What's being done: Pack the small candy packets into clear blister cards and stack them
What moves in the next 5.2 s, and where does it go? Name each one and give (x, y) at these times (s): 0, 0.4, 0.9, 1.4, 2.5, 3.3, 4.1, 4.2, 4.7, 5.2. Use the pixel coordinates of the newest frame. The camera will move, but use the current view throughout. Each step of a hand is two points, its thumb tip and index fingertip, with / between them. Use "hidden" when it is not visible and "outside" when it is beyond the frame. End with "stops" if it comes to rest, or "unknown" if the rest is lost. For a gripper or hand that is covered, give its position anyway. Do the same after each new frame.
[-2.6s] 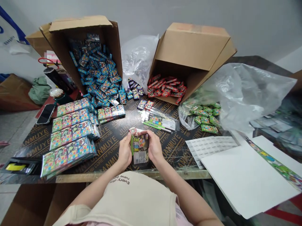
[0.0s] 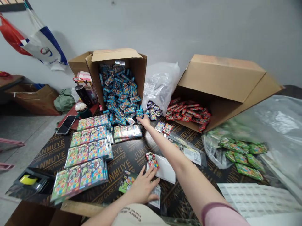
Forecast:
clear blister sleeve with printed card: (141, 189) (141, 189) (144, 193) (144, 193) (145, 181) (143, 188) (144, 192) stops
blue candy packet: (140, 114) (145, 120) (145, 156) (161, 175) (168, 186) hidden hidden hidden hidden hidden
blue candy packet: hidden (149, 125) (159, 145) (164, 143) stops
purple candy packet: (159, 127) (159, 127) (159, 127) (159, 127) (159, 127) (158, 128) (151, 154) (153, 168) (162, 183) (155, 171)
left hand: (161, 201)/(161, 179) (157, 185)/(157, 173) (144, 158)/(137, 148) (152, 174)/(151, 166) (152, 198)/(149, 161) (153, 209)/(155, 180) (148, 161)/(144, 152) (153, 166)/(149, 165) (162, 179)/(156, 182) (158, 172)/(145, 159)
right hand: (135, 118)/(139, 115) (145, 124)/(147, 121) (157, 153)/(155, 142) (161, 184)/(164, 163) (166, 202)/(180, 177) (156, 131)/(158, 122) (155, 143)/(148, 156) (156, 153)/(149, 172) (161, 198)/(162, 171) (161, 182)/(160, 183)

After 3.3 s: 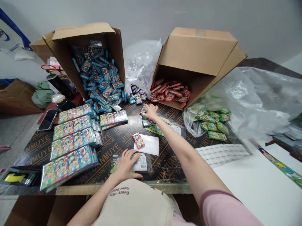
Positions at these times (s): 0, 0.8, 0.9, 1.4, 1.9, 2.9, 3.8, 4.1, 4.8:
clear blister sleeve with printed card: (132, 163) (131, 166) (131, 166) (131, 166) (131, 166) (131, 166) (133, 161) (136, 170) (137, 170)
purple candy packet: (144, 110) (135, 133) (137, 145) (144, 155) (137, 146) (149, 156) hidden hidden hidden
red candy packet: (152, 110) (152, 110) (152, 110) (152, 110) (152, 110) (152, 110) (152, 110) (152, 110) (142, 144)
left hand: (140, 177)/(141, 155) (131, 140)/(128, 133) (136, 143)/(134, 143) (143, 152)/(140, 156) (139, 147)/(129, 138) (144, 165)/(137, 143) (137, 168)/(134, 142) (140, 179)/(144, 157) (141, 145)/(140, 147)
right hand: (142, 113)/(143, 104) (137, 123)/(132, 136) (139, 132)/(134, 149) (144, 167)/(144, 146) (142, 154)/(143, 155) (149, 165)/(150, 146) (150, 171)/(146, 152) (149, 124)/(155, 112) (144, 132)/(140, 137)

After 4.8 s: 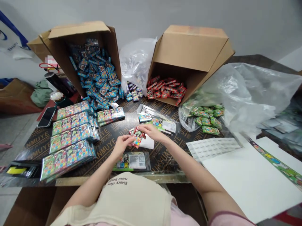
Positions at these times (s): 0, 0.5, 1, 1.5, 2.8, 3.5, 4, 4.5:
clear blister sleeve with printed card: (131, 161) (131, 161) (134, 159) (134, 162) (131, 162) (130, 162) (136, 162) (141, 150)
red candy packet: (137, 139) (152, 141) (148, 157) hidden hidden hidden hidden hidden
green candy packet: (210, 131) (210, 131) (210, 131) (206, 125) (153, 148) (144, 156) (150, 163) hidden
left hand: (135, 138)/(135, 141) (137, 168)/(137, 151) (133, 168)/(133, 143) (132, 167)/(137, 149) (144, 158)/(144, 153) (142, 152)/(141, 152) (133, 171)/(136, 147) unknown
right hand: (138, 127)/(134, 132) (151, 150)/(152, 136) (148, 174)/(151, 145) (197, 125)/(212, 121) (150, 157)/(157, 139) (145, 165)/(146, 144) (151, 174)/(152, 148) (146, 133)/(151, 126)

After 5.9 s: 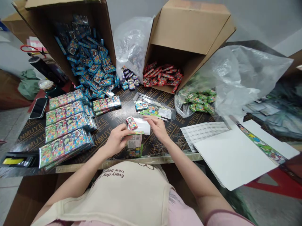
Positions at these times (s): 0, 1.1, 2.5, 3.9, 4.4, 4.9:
clear blister sleeve with printed card: (135, 144) (134, 143) (117, 138) (129, 144) stops
left hand: (131, 136)/(135, 136) (132, 131)/(133, 132) (121, 154)/(132, 138) (126, 130)/(125, 130) (124, 132)/(130, 131) (125, 132)/(126, 132)
right hand: (147, 120)/(143, 123) (142, 118)/(144, 119) (136, 121)/(136, 121) (131, 127)/(138, 123) (135, 117)/(138, 119) (125, 129)/(130, 129)

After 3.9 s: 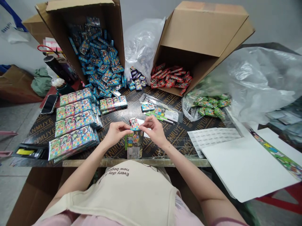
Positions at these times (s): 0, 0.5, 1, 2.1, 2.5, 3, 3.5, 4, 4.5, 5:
clear blister sleeve with printed card: (135, 144) (135, 143) (135, 144) (126, 123) (118, 102) (112, 100) stops
clear blister sleeve with printed card: hidden hidden hidden (160, 109) (160, 109) (160, 109) (160, 109) (164, 112) (139, 133) (143, 139)
red candy packet: (134, 123) (134, 123) (134, 123) (134, 123) (134, 123) (133, 121) (141, 125) stops
left hand: (133, 130)/(132, 130) (131, 131)/(136, 131) (132, 132)/(132, 132) (127, 128)/(134, 121) (129, 122)/(118, 113) (129, 123)/(124, 114) (141, 136)/(139, 123) (141, 133)/(135, 119) (137, 123)/(144, 123) (140, 141)/(146, 129)
right hand: (139, 127)/(145, 124) (143, 117)/(146, 119) (132, 129)/(137, 129) (139, 123)/(140, 114) (132, 96)/(133, 92) (133, 120)/(135, 111) (160, 116)/(166, 107) (165, 117)/(164, 114) (138, 138)/(136, 133) (140, 133)/(142, 129)

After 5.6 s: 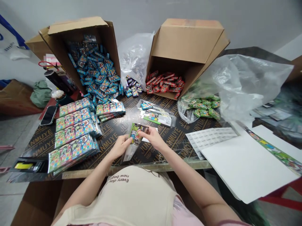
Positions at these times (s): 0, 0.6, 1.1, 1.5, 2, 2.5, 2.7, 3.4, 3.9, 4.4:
clear blister sleeve with printed card: (134, 139) (135, 139) (135, 146) (134, 151) (135, 151) (134, 151) (131, 152) (129, 150) (129, 145) (128, 141)
left hand: (134, 138)/(134, 144) (135, 145)/(135, 141) (129, 127)/(134, 129) (134, 139)/(134, 137) (133, 139)/(133, 140) (134, 141)/(135, 141) (129, 139)/(130, 141) (121, 143)/(120, 143) (115, 141)/(114, 140) (120, 139)/(118, 139)
right hand: (138, 132)/(137, 129) (137, 142)/(137, 134) (146, 126)/(137, 129) (142, 135)/(140, 134) (138, 137)/(139, 137) (143, 142)/(140, 140) (148, 140)/(146, 127) (137, 158)/(139, 159) (140, 147)/(136, 141) (131, 153)/(130, 134)

